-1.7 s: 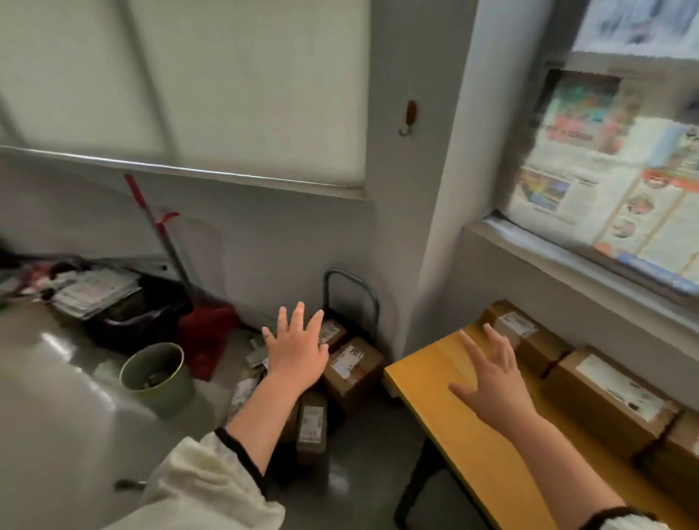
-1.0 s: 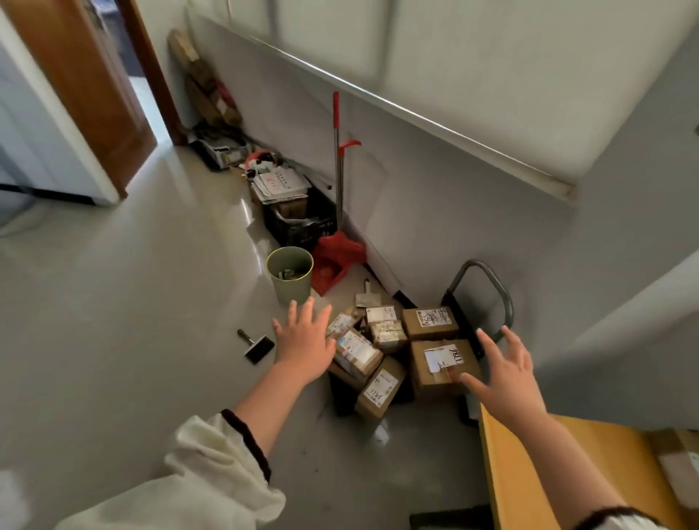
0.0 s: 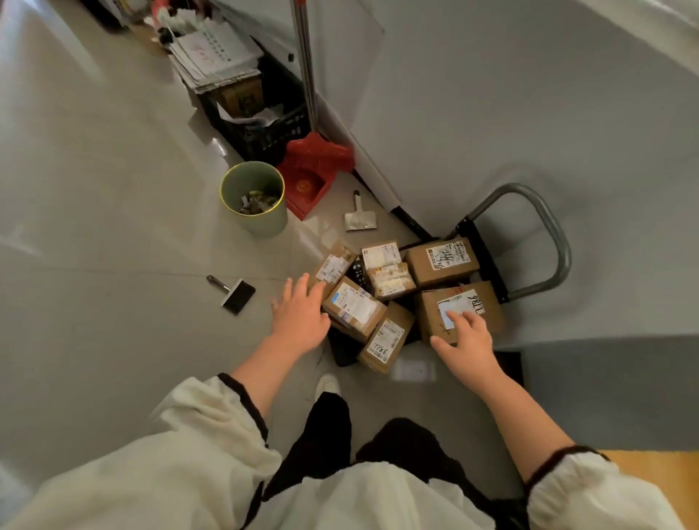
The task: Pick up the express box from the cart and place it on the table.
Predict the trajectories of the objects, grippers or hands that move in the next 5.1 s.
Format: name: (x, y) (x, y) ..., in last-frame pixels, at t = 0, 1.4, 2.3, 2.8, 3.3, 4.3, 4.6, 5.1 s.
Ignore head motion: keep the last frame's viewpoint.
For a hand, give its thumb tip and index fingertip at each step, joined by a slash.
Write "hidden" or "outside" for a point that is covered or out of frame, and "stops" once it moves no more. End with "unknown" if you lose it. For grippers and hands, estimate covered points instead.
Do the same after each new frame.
taped cardboard box with blue-marked label: (354, 307) (333, 248) outside outside outside outside outside outside
left hand: (324, 312)/(320, 279) (309, 251)/(297, 238) outside (608, 162)/(623, 169) unknown
right hand: (432, 336)/(449, 310) (362, 257)/(360, 248) outside outside outside outside outside outside

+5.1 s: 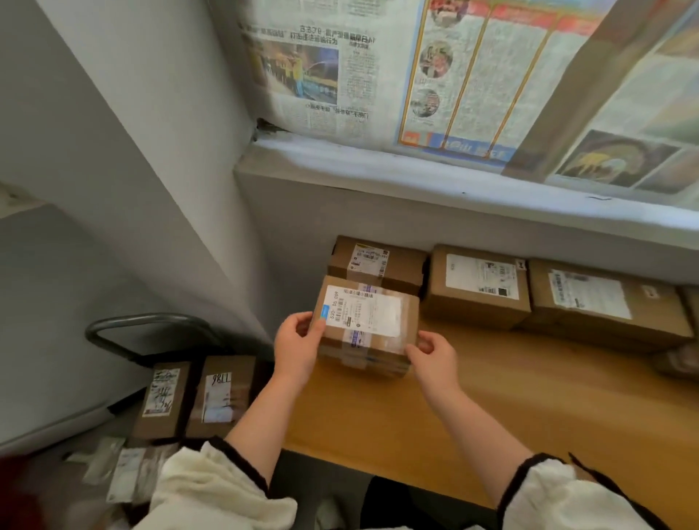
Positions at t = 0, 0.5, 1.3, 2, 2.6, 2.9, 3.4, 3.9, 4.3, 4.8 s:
taped cardboard box with blue-marked label: (366, 322) (375, 302) (365, 302) hidden hidden hidden hidden hidden hidden hidden
small crumpled tape-covered box: (156, 468) (156, 468) (156, 468) (156, 468) (156, 468) (157, 474) (157, 468) outside outside outside
left hand: (321, 318)/(315, 311) (330, 310)/(323, 303) (265, 324)/(261, 313) outside (112, 494)/(99, 493) (123, 472)/(111, 474) (148, 467)/(148, 462) outside outside outside
right hand: (407, 346)/(418, 330) (410, 329)/(419, 313) (350, 331)/(350, 311) (121, 497)/(122, 485) (177, 469)/(184, 470) (170, 476)/(172, 478) (164, 471)/(164, 473) (20, 488)/(8, 484) outside outside

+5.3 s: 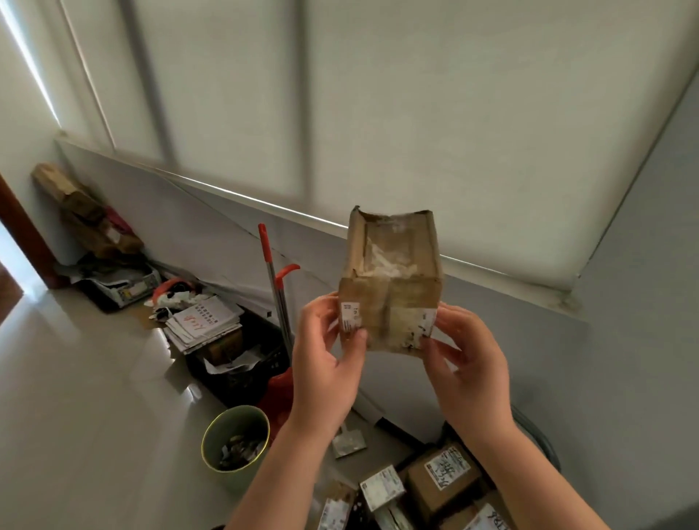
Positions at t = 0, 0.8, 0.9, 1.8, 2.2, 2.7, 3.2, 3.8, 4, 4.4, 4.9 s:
small crumpled tape-covered box: (390, 281) (420, 286) (431, 280) (445, 293) (433, 337) (477, 289) (493, 305) (467, 342) (473, 342) (514, 342) outside
left hand: (366, 330)/(349, 295) (418, 339)/(402, 298) (426, 331)/(403, 293) (437, 295)/(414, 252) (424, 299)/(415, 314) (479, 342)/(493, 291) (463, 315)/(453, 259) (447, 335)/(439, 331) (449, 335)/(445, 332) (469, 338)/(462, 306) outside
right hand: (421, 342)/(420, 312) (428, 331)/(416, 306) (446, 322)/(430, 301) (481, 311)/(484, 266) (460, 335)/(455, 304) (534, 319)/(497, 315) (520, 333)/(494, 325) (498, 378)/(473, 360) (509, 381)/(482, 363) (560, 382)/(545, 367) outside

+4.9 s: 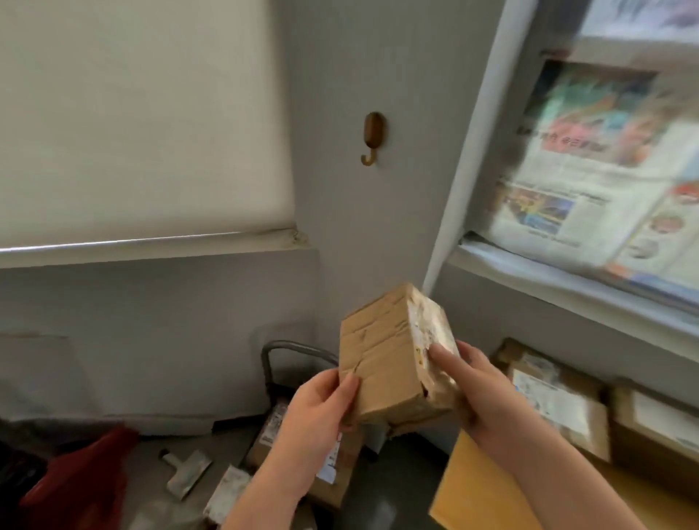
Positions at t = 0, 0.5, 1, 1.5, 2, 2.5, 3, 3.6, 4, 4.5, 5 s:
small crumpled tape-covered box: (399, 358) (664, 501) outside (696, 479) (689, 472) hidden hidden hidden hidden hidden hidden
brown box with black-scribbled label: (273, 429) (273, 429) (273, 429) (273, 429) (273, 429) (273, 429) (273, 429) (275, 429) (221, 394) (74, 341) (67, 270)
left hand: (359, 375)/(364, 369) (609, 488)/(595, 471) (673, 519)/(646, 489) (644, 520)/(633, 490) (400, 488)/(399, 474) outside/(231, 528) (246, 477)/(243, 481) (268, 460)/(262, 461) (196, 436)/(174, 423) outside outside
right hand: (427, 356)/(431, 338) (648, 511)/(634, 455) outside/(697, 506) (657, 525)/(679, 493) (586, 446)/(607, 412) (344, 433)/(341, 425) (309, 411)/(308, 413) (293, 409)/(296, 407) (257, 382)/(252, 372) (162, 328)/(149, 276) (190, 265)/(169, 251)

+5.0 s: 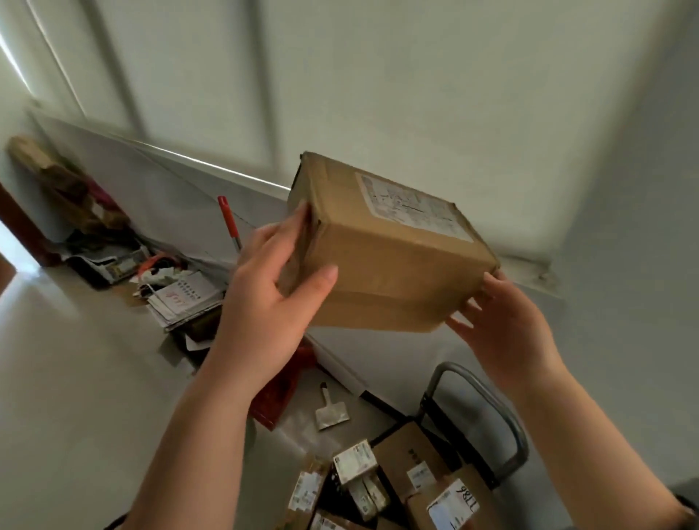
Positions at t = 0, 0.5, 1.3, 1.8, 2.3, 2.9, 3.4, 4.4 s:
brown box with black-scribbled label: (388, 246) (434, 242) (438, 187) (425, 220) (422, 221) (468, 216) (446, 227) (598, 411)
left hand: (333, 264)/(312, 194) (484, 237)/(476, 168) (327, 238)/(342, 226) (346, 283)/(348, 261) (324, 202)/(321, 173) (390, 288)/(362, 144) (329, 179)/(342, 217) (501, 360)/(495, 335)
right hand: (471, 280)/(460, 259) (499, 307)/(475, 302) (582, 230)/(581, 169) (473, 302)/(481, 264) (543, 182)/(515, 173) (562, 155)/(568, 182) (585, 207)/(535, 215) outside

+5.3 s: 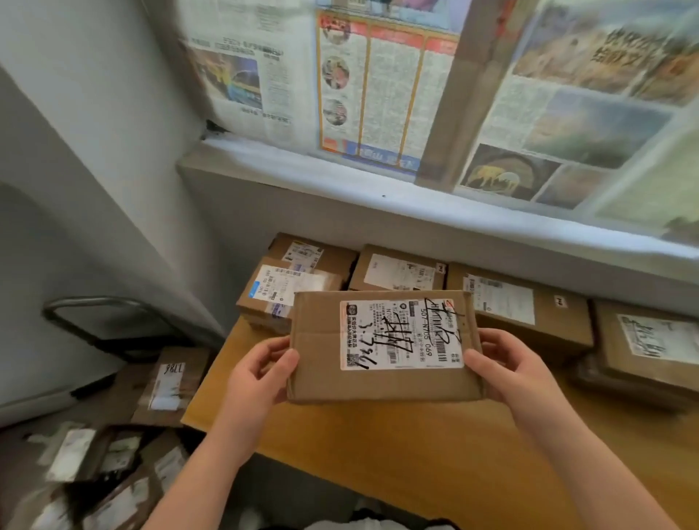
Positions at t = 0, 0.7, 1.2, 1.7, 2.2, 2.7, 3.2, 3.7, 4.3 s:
brown box with black-scribbled label: (383, 344) (478, 356) (452, 349) (447, 347) (447, 347) hidden hidden hidden hidden
small box with large white label: (71, 455) (71, 455) (71, 455) (71, 455) (71, 455) (71, 455) (71, 455) (71, 456) outside
left hand: (296, 354)/(298, 338) (418, 329)/(418, 337) (393, 328)/(394, 333) (386, 313)/(383, 307) (108, 408)/(83, 388) outside outside (37, 493)/(68, 475) outside
right hand: (459, 354)/(464, 329) (552, 378)/(551, 365) (515, 360)/(518, 353) (509, 343)/(531, 325) (218, 363)/(216, 324) (0, 436)/(12, 400) (63, 416)/(67, 412) (83, 434)/(80, 441) outside

